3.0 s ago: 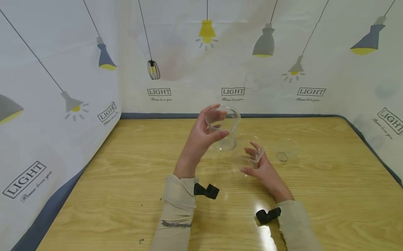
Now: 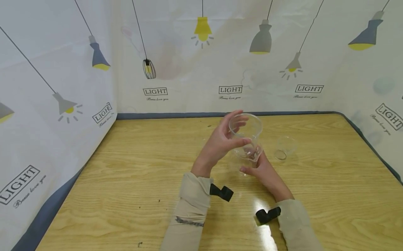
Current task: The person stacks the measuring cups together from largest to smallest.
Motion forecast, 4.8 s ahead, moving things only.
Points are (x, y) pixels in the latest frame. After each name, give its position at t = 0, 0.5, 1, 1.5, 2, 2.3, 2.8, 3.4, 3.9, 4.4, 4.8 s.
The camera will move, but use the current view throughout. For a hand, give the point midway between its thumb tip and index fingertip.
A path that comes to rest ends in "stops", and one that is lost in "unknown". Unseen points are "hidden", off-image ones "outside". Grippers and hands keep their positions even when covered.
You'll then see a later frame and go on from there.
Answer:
medium-large clear plastic measuring cup: (244, 135) (244, 137) (246, 141) (246, 143) (246, 146) (247, 147) (247, 149) stops
left hand: (244, 124) (245, 127) (246, 131) (247, 134) (247, 137) (248, 139) (248, 141) (247, 143) stops

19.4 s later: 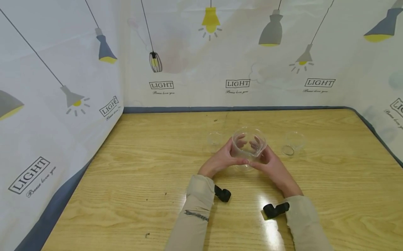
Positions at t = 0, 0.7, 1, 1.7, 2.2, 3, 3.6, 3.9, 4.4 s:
right hand: (251, 148) (262, 143) (267, 143) (276, 143) (285, 145) (300, 145) (307, 141) (303, 140) (299, 138)

